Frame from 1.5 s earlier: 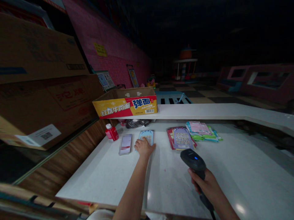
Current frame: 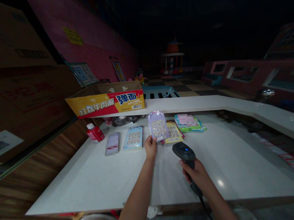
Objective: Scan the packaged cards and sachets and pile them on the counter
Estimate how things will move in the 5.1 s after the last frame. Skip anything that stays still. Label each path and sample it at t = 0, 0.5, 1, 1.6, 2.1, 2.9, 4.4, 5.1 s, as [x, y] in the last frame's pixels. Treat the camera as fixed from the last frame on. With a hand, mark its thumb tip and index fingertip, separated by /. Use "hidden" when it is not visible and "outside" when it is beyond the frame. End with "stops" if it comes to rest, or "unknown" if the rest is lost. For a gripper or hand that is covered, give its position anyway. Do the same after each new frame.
black barcode scanner: [186, 154] [185, 154] [187, 154] [183, 156] [183, 155] [198, 154] [189, 155] [186, 155]
purple packaged card: [158, 126] [158, 126] [157, 126] [135, 138] stops
yellow packaged card: [173, 133] [173, 133] [173, 133] [173, 133] [173, 133] [172, 132] [157, 126] [158, 126]
left hand: [156, 136]/[156, 137] [156, 137]/[157, 138] [155, 137]/[155, 138] [126, 144]/[124, 141] [143, 147]/[139, 142] [173, 140]/[162, 135] [156, 136]/[153, 136] [155, 138]/[155, 139]
right hand: [180, 161]/[183, 165] [179, 160]/[183, 166] [181, 162]/[185, 166] [176, 164]/[181, 168] [176, 164]/[181, 167] [191, 160]/[194, 165] [183, 162]/[187, 165] [180, 163]/[184, 168]

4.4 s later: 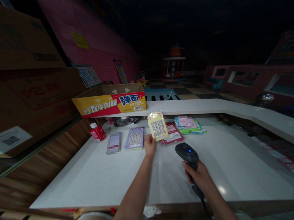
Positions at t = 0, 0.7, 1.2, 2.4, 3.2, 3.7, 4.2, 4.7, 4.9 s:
black barcode scanner: [188, 155] [185, 155] [181, 152] [191, 154] [180, 151] stops
right hand: [181, 162]/[185, 165] [179, 162]/[183, 168] [176, 159]/[179, 163] [183, 163]/[187, 165] [174, 156]/[178, 162] stops

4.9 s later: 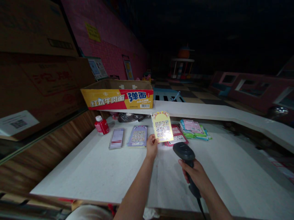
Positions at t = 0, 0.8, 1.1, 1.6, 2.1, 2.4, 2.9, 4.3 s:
black barcode scanner: [186, 154] [192, 158] [190, 159] [189, 159] [198, 158] [206, 157] [200, 149] [188, 150]
yellow packaged card: [162, 127] [161, 129] [141, 133] [140, 136] stops
red packaged card: [176, 134] [176, 134] [176, 134] [176, 134] [176, 134] [176, 134] hidden [165, 129]
left hand: [160, 138]/[158, 137] [156, 137]/[155, 137] [134, 138]/[135, 135] [148, 146]/[145, 140] [161, 141]/[160, 138] [173, 142]/[163, 137] unknown
right hand: [178, 160]/[183, 164] [184, 163]/[188, 168] [183, 165]/[186, 169] [182, 166]/[186, 171] [190, 162]/[191, 167] [198, 159]/[199, 164] [193, 152]/[194, 156] [181, 155]/[184, 158]

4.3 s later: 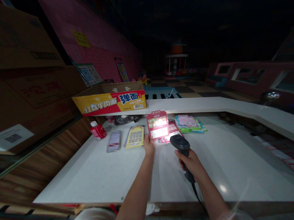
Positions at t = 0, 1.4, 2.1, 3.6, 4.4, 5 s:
black barcode scanner: [181, 145] [176, 140] [185, 145] [189, 147] [193, 148] [188, 147]
red packaged card: [158, 127] [158, 126] [155, 130] [134, 137] stops
red packaged card: [173, 131] [173, 131] [173, 131] [173, 131] [168, 132] [161, 125]
left hand: [153, 136]/[153, 135] [153, 135]/[153, 135] [143, 139]/[143, 137] [153, 142]/[153, 138] [163, 140]/[157, 136] [156, 134]/[155, 134]
right hand: [175, 150]/[178, 153] [170, 144]/[173, 148] [178, 150]/[181, 154] [181, 151]/[183, 155] [186, 152]/[189, 157] [181, 152]/[184, 155]

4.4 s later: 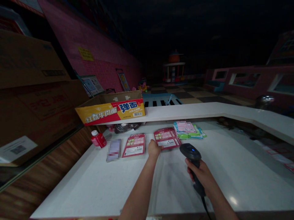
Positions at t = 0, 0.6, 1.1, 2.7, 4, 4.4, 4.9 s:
black barcode scanner: [192, 155] [187, 154] [181, 153] [183, 152] [180, 157] [181, 157] [188, 156]
red packaged card: [166, 139] [159, 132] hidden hidden [132, 145] stops
left hand: [163, 147]/[157, 143] [156, 141]/[155, 141] unknown
right hand: [184, 159]/[188, 164] [180, 159]/[184, 162] [174, 159]/[178, 163] [176, 158]/[180, 161] [173, 163]/[178, 165] [173, 163]/[178, 165] [181, 160]/[184, 164]

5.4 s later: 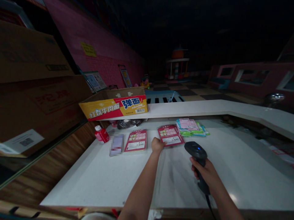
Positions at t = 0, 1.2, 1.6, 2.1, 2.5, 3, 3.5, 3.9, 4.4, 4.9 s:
black barcode scanner: [197, 153] [190, 152] [188, 153] [187, 152] [187, 151] [193, 153] [186, 154] stops
red packaged card: [170, 135] [162, 130] [161, 131] [159, 131] [158, 131] [156, 132] [135, 142] stops
left hand: [166, 143]/[160, 141] [157, 139]/[156, 138] [157, 139]/[156, 139] unknown
right hand: [190, 157]/[192, 161] [183, 158]/[187, 160] [180, 159]/[184, 162] [180, 157]/[185, 162] [179, 156]/[183, 160] [184, 158]/[188, 162] [178, 161]/[183, 164] stops

